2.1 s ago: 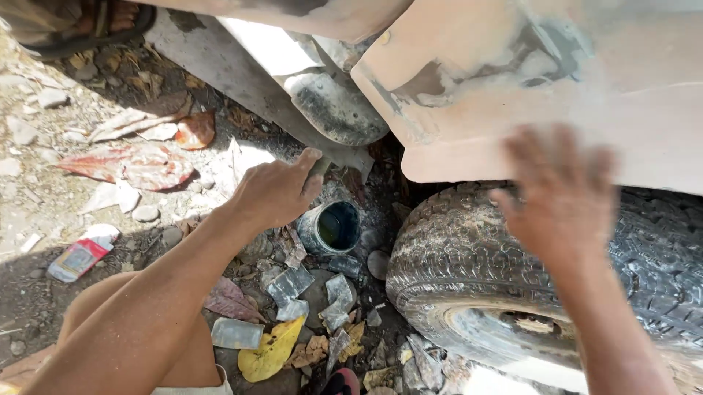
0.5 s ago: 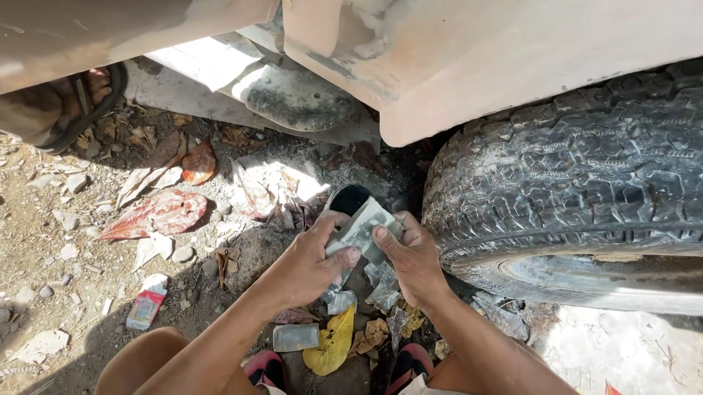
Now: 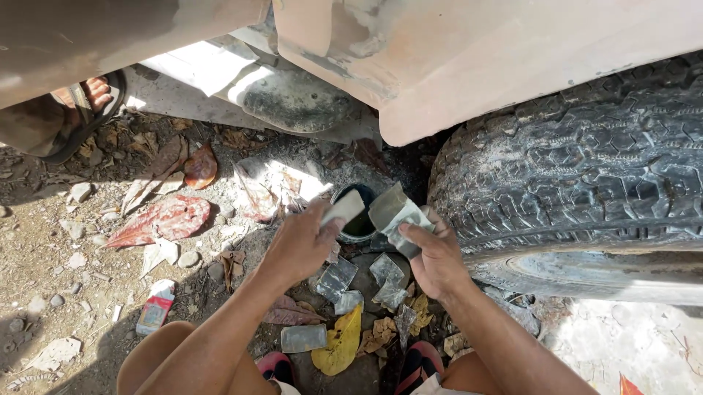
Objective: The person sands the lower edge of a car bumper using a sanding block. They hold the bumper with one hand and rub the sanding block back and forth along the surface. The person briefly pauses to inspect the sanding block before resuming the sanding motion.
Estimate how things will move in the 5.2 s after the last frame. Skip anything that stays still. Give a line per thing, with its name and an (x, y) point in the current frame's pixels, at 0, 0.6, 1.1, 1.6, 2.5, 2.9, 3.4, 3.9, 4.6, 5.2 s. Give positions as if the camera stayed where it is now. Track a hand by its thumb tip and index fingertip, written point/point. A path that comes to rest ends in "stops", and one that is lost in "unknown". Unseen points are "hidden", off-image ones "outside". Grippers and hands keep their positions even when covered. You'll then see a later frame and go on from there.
off-white rectangular sanding block: (342, 212) (354, 198) (361, 221) (352, 226) (351, 210) (366, 222) (365, 223) (335, 178) (364, 206) (399, 269)
dark grey folded sandpaper sheet: (399, 218) (388, 228) (380, 236) (388, 227) (369, 235) (373, 234) (376, 238) (364, 226) (369, 225) (393, 219)
left hand: (333, 224)/(333, 216) (337, 200)/(352, 209) (337, 211)/(349, 224) (331, 210)/(344, 224) (330, 195)/(347, 213) (344, 214)/(349, 224) (341, 207)/(351, 220) (313, 179)/(327, 192) (348, 211)/(346, 215) (388, 271)/(378, 264)
right hand: (400, 223)/(403, 208) (393, 237)/(385, 202) (392, 237)/(387, 206) (394, 234)/(385, 199) (386, 233)/(377, 194) (392, 232)/(387, 195) (396, 229)/(394, 193) (392, 228)/(380, 192) (395, 212)/(400, 200) (413, 206)/(373, 199)

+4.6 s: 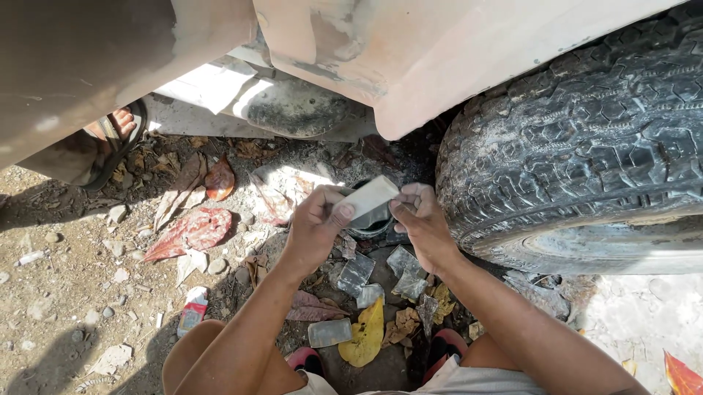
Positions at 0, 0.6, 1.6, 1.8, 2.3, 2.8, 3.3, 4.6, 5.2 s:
off-white rectangular sanding block: (365, 199) (399, 253) (388, 227) (390, 225) (384, 225) (386, 225) (386, 231) hidden hidden
dark grey folded sandpaper sheet: (372, 216) (392, 207) (393, 222) (394, 223) (389, 223) (390, 222) (387, 227) (363, 216) (358, 203)
left hand: (350, 204)/(349, 209) (388, 255)/(379, 250) (382, 240)/(375, 217) (380, 241)/(380, 216) (389, 247)/(375, 222) (388, 248)/(377, 224) (367, 214)/(377, 202) (355, 209)/(372, 191) (355, 194)/(359, 179)
right hand: (396, 201)/(401, 190) (409, 193)/(372, 190) (400, 204)/(370, 222) (387, 213)/(373, 198) (393, 212)/(372, 197) (388, 212)/(374, 197) (382, 208)/(373, 222) (366, 234)/(368, 210) (363, 246)/(366, 238)

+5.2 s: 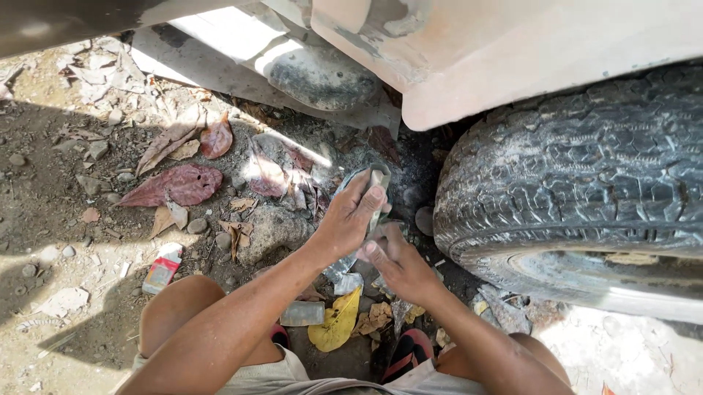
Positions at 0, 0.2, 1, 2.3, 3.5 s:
off-white rectangular sanding block: hidden hidden (441, 87) (415, 100) (449, 101)
dark grey folded sandpaper sheet: (376, 197) (372, 179) (443, 82) (418, 92) (459, 94)
left hand: (377, 188)/(378, 173) (366, 172)/(369, 161) (448, 95)/(441, 93) (423, 105)/(422, 90) (452, 118)/(455, 102)
right hand: (373, 241)/(373, 234) (380, 241)/(390, 228) (482, 94)/(463, 100) (435, 91)/(455, 82) (498, 66)/(491, 54)

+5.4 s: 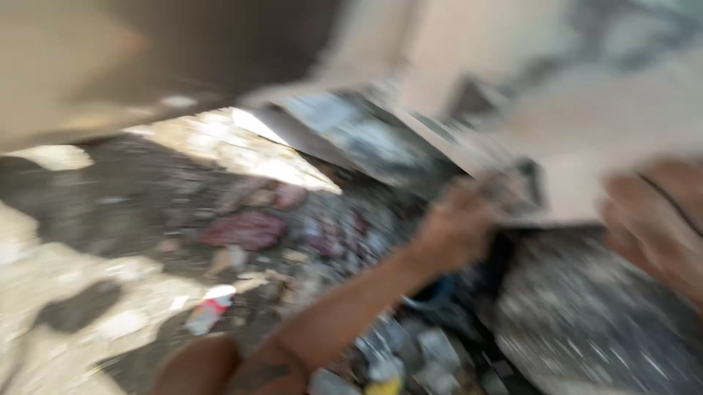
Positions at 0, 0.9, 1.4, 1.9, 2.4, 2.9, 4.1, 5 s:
off-white rectangular sanding block: (510, 191) (519, 210) (578, 215) (586, 229) (531, 204) (522, 212) (524, 209) (598, 225)
dark grey folded sandpaper sheet: (522, 187) (531, 207) (596, 211) (609, 229) (545, 201) (536, 209) (532, 204) (622, 222)
left hand: (484, 213)/(499, 174) (503, 219)/(530, 218) (566, 242)/(598, 224) (587, 248)/(598, 238) (517, 208)/(544, 209) (501, 221)/(537, 218) (527, 227)/(535, 205) (555, 230)/(577, 228)
right hand: (606, 212)/(612, 180) outside/(673, 211) outside/(690, 220) outside/(687, 217) outside/(692, 218) (695, 205)/(672, 213) (687, 196)/(661, 209) (675, 209)/(682, 235)

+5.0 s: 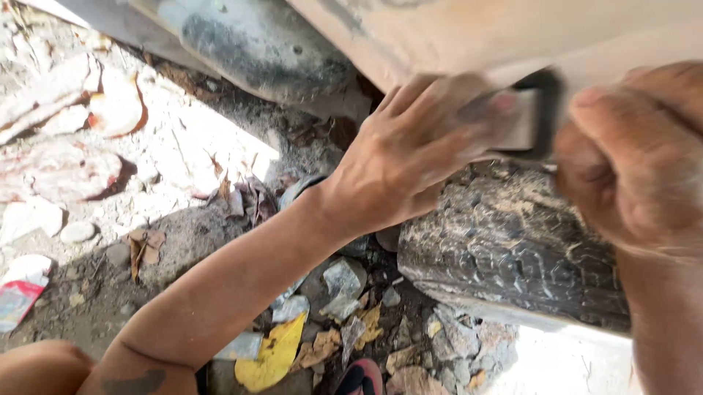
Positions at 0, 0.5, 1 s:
off-white rectangular sanding block: (505, 121) (471, 111) (424, 110)
dark grey folded sandpaper sheet: (529, 114) (489, 104) (437, 103)
left hand: (459, 134)/(486, 126) (445, 116)/(473, 101) (415, 118)/(437, 103)
right hand: (590, 87)/(599, 118) (624, 99)/(605, 91) (631, 103)/(618, 142)

